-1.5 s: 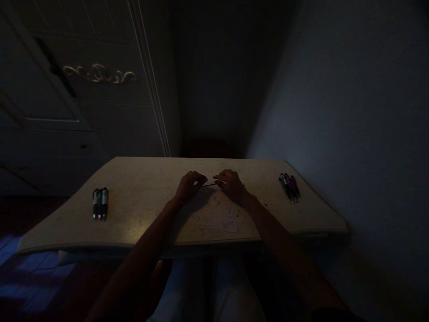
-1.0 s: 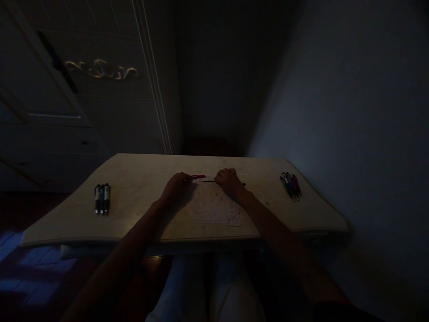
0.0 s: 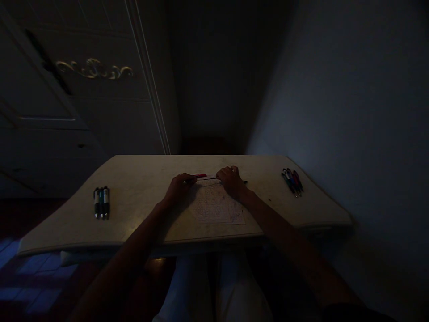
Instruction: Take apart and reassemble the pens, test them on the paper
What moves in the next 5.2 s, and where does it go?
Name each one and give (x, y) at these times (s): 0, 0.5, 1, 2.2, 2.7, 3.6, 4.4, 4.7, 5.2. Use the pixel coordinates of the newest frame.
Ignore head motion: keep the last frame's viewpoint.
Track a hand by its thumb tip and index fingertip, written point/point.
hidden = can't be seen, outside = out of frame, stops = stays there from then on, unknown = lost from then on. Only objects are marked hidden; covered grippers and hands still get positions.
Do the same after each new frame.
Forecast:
pink pen barrel: (196, 176) (195, 177) (196, 177) (197, 177) (195, 170) (199, 175) (203, 176) (205, 178) (204, 180)
thin ink refill: (211, 179) (211, 179) (211, 179) (220, 171) (226, 165) (220, 173) (218, 175) (218, 176) (215, 178)
left hand: (195, 180)/(197, 181) (195, 180)/(197, 179) (197, 181)/(198, 180) (195, 177)/(196, 178) (194, 172)/(193, 172) (195, 176)/(196, 174) (200, 178)/(199, 176) (200, 180)/(201, 177) (201, 183)/(204, 180)
right hand: (221, 177)/(217, 180) (221, 177)/(218, 180) (219, 178)/(216, 180) (227, 170)/(224, 172) (232, 165)/(228, 167) (227, 171)/(224, 172) (222, 173)/(218, 173) (220, 174)/(217, 174) (217, 177)/(214, 172)

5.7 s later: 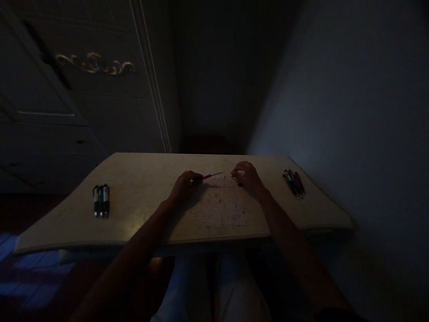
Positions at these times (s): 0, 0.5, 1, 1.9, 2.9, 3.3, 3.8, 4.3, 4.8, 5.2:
black pen grip section: (240, 184) (240, 184) (240, 184) (240, 184) (240, 184) (243, 184) (236, 171) (230, 172) (228, 172) (222, 175)
right hand: (231, 170)/(232, 172) (231, 177)/(231, 178) (229, 172)/(228, 171) (224, 176)/(222, 168) (238, 168)/(239, 169) (244, 187)/(242, 183) (236, 173)/(236, 171) (229, 175)/(229, 171) (228, 175)/(228, 170) (223, 178)/(224, 172)

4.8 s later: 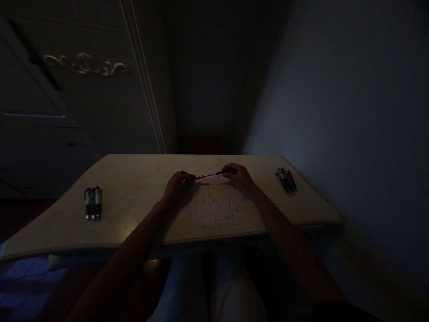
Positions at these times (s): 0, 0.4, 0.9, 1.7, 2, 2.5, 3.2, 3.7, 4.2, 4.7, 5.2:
pink pen barrel: (195, 178) (197, 179) (202, 179) (201, 178) (202, 175) stops
left hand: (193, 180)/(196, 178) (195, 181)/(198, 179) (196, 182)/(199, 180) (199, 182)/(199, 175) (195, 174)/(194, 177) (199, 178)/(192, 165) (194, 172)/(195, 176) (193, 171)/(193, 174) (194, 172)/(193, 170) (196, 175)/(193, 168) (198, 177)/(192, 166)
right hand: (222, 175)/(223, 170) (218, 178)/(218, 172) (213, 180)/(214, 176) (212, 178)/(213, 176) (214, 175)/(215, 175) stops

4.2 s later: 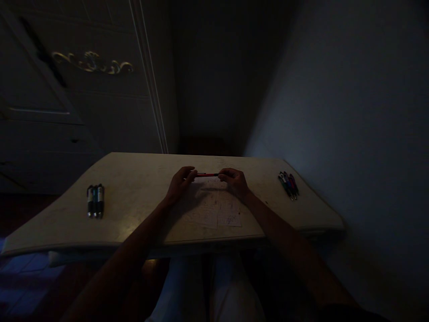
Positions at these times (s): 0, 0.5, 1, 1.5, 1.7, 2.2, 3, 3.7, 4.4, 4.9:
small pen tip cone: hidden hidden hidden hidden hidden hidden (229, 178) (222, 176) (220, 176) hidden
left hand: (197, 173)/(195, 171) (199, 175)/(195, 168) (200, 177)/(195, 166) (200, 176)/(198, 176) (200, 178)/(199, 178) (199, 178)/(200, 178) (196, 176)/(197, 176) (193, 175)/(193, 173) stops
right hand: (219, 176)/(220, 176) (219, 176)/(220, 176) (219, 176)/(220, 176) (219, 177)/(220, 176) (219, 178)/(219, 178) (219, 177)/(218, 179) (229, 178)/(227, 178) (223, 176)/(225, 173) stops

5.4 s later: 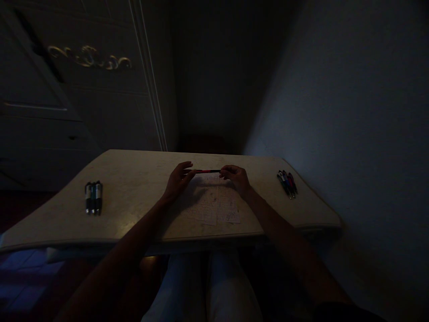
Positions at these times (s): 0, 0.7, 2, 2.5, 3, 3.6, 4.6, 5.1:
left hand: (195, 170)/(192, 164) (195, 170)/(193, 168) (200, 178)/(198, 169) (201, 179)/(196, 166) (201, 178)/(198, 172) (200, 178)/(199, 180) (200, 175)/(197, 174) (198, 170)/(195, 166)
right hand: (221, 171)/(221, 171) (221, 170)/(222, 170) (224, 167)/(223, 169) (225, 166)/(224, 168) (226, 165)/(225, 168) (226, 165)/(225, 168) (223, 166)/(225, 174) (214, 181)/(213, 179)

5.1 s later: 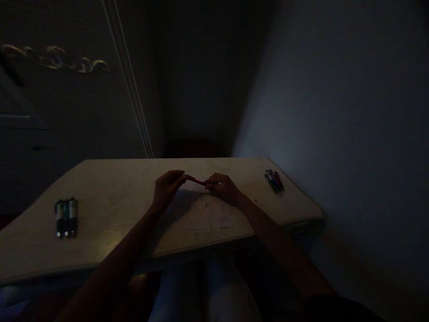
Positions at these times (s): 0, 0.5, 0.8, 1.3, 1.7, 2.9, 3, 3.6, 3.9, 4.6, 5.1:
pink pen barrel: (194, 180) (236, 158) (249, 169) (240, 175) (242, 171) (247, 179) (246, 179) (217, 166) (220, 167) (217, 174) (215, 177)
black pen grip section: (205, 184) (227, 166) (236, 175) (229, 183) (233, 183) hidden hidden (205, 170) (209, 172) (206, 177) (205, 180)
small pen tip cone: hidden (223, 171) (230, 178) (225, 187) (229, 188) hidden hidden (199, 173) (204, 175) (201, 179) (199, 182)
scribbled sheet of paper: (204, 209) (204, 209) (204, 209) (204, 209) (204, 209) (213, 214) stops
left hand: (188, 176)/(184, 172) (184, 174)/(183, 175) (183, 175)/(182, 177) (180, 179)/(180, 180) (181, 180)/(181, 181) (200, 195)/(199, 188) (195, 190)/(197, 182) (196, 190)/(196, 185) (195, 190)/(197, 191) (197, 198)/(201, 189) (198, 196)/(202, 191)
right hand: (205, 187)/(204, 184) (226, 165)/(229, 166) (237, 174)/(240, 171) (230, 183)/(241, 167) (233, 183)/(233, 175) (248, 167)/(239, 175) (242, 168)/(236, 173) (203, 172)/(203, 171) (207, 172)/(208, 173) (202, 179)/(202, 179) (202, 182)/(200, 181)

